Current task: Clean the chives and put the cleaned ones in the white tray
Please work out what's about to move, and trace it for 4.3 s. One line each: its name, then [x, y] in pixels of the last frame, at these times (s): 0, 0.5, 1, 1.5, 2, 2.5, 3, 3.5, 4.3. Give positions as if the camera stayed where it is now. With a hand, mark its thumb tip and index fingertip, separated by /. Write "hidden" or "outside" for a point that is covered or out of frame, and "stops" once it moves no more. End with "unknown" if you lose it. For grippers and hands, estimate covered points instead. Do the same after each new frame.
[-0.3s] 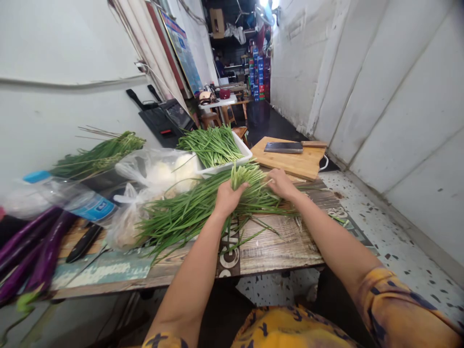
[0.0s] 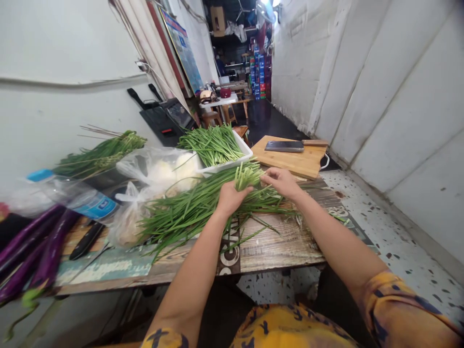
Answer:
left hand: [252, 188]/[251, 183] [251, 187]/[249, 186] [252, 189]/[250, 184] [251, 189]/[251, 184] [246, 182]/[246, 179] [253, 190]/[254, 182] [250, 187]/[249, 189] [252, 188]/[253, 185] [245, 180]/[244, 179]
right hand: [260, 178]/[263, 182] [271, 169]/[275, 180] [262, 182]/[258, 181] [263, 169]/[268, 177] [258, 198]/[261, 198] [257, 194]/[264, 191] [278, 176]/[276, 173] [260, 179]/[260, 183] [260, 181]/[260, 180]

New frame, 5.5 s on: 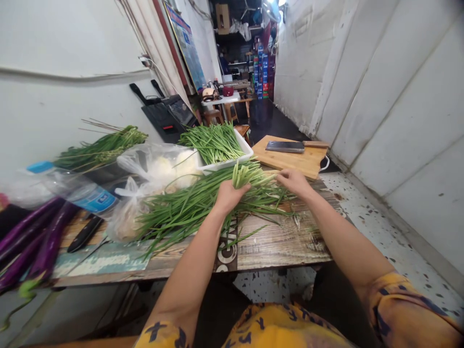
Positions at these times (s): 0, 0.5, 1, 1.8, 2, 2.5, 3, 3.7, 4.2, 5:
left hand: [250, 186]/[249, 183] [252, 187]/[251, 184] [251, 186]/[249, 183] [252, 189]/[250, 191] [239, 177]/[238, 185] [238, 176]/[237, 183] [243, 179]/[242, 184] [250, 186]/[250, 183] [251, 187]/[251, 185] [247, 182]/[248, 179]
right hand: [273, 179]/[272, 182] [262, 180]/[261, 184] [275, 168]/[273, 171] [263, 180]/[264, 190] [272, 177]/[266, 180] [263, 168]/[263, 176] [259, 180]/[258, 179] [266, 180]/[263, 179] [257, 184]/[257, 185] [262, 187]/[266, 187]

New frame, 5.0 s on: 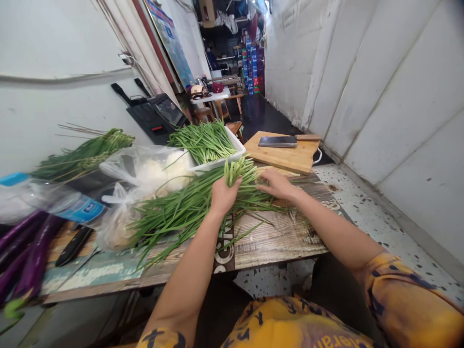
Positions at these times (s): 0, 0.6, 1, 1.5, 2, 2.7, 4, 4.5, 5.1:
left hand: [240, 179]/[241, 176] [245, 184]/[245, 181] [246, 186]/[247, 183] [245, 186]/[246, 182] [244, 183]/[244, 179] [237, 177]/[235, 177] [247, 186]/[246, 182] [244, 181]/[241, 176] [245, 185]/[245, 181]
right hand: [256, 183]/[260, 184] [250, 181]/[250, 182] [249, 185]/[246, 183] [260, 182]/[254, 175] [257, 169]/[256, 175] [258, 174]/[258, 174] [252, 182]/[254, 185] [260, 175]/[263, 176] [258, 170]/[259, 177]

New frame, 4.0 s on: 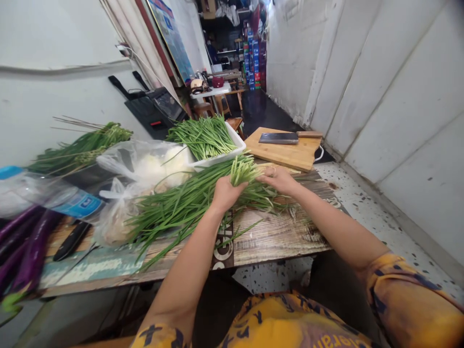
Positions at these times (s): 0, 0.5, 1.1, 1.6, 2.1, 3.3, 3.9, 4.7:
right hand: [252, 179]/[254, 182] [261, 173]/[263, 174] [258, 167]/[259, 175] [264, 169]/[265, 171] [250, 176]/[250, 182] [240, 208]/[240, 192] [253, 175]/[252, 175] [268, 175]/[267, 174]

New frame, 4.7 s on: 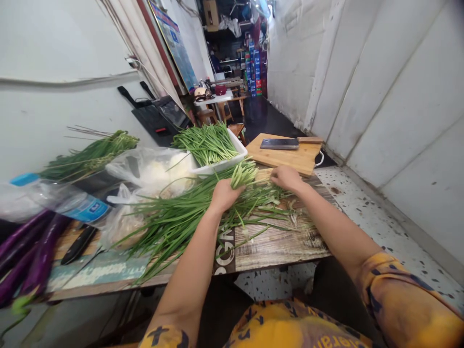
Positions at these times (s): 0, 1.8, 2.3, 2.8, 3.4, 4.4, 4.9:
large bunch of chives: [203, 209] [131, 153] [164, 81] [188, 116] [206, 143] stops
left hand: [244, 187]/[244, 187] [107, 106]/[99, 110] [215, 118]/[220, 117] unknown
right hand: [269, 181]/[268, 179] [244, 202]/[241, 182] [232, 227]/[229, 206] [232, 225]/[229, 207] [240, 234]/[226, 230] [251, 186]/[247, 187] unknown

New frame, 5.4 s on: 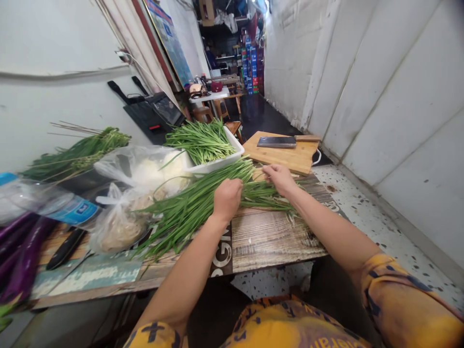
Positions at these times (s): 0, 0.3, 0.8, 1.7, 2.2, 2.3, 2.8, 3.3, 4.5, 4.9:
left hand: [242, 186]/[244, 190] [242, 188]/[244, 191] [241, 186]/[244, 188] [249, 191]/[250, 197] [243, 185]/[242, 192] [244, 185]/[244, 192] [247, 187]/[248, 192] [239, 178]/[242, 177] [247, 185]/[247, 189] [242, 188]/[244, 191]
right hand: [258, 170]/[262, 179] [254, 186]/[253, 184] [254, 170]/[256, 175] [253, 187]/[256, 190] [251, 177]/[251, 180] [253, 174]/[254, 177] [251, 180]/[257, 188] [255, 181]/[257, 183] [253, 182]/[256, 187] [270, 172]/[267, 164]

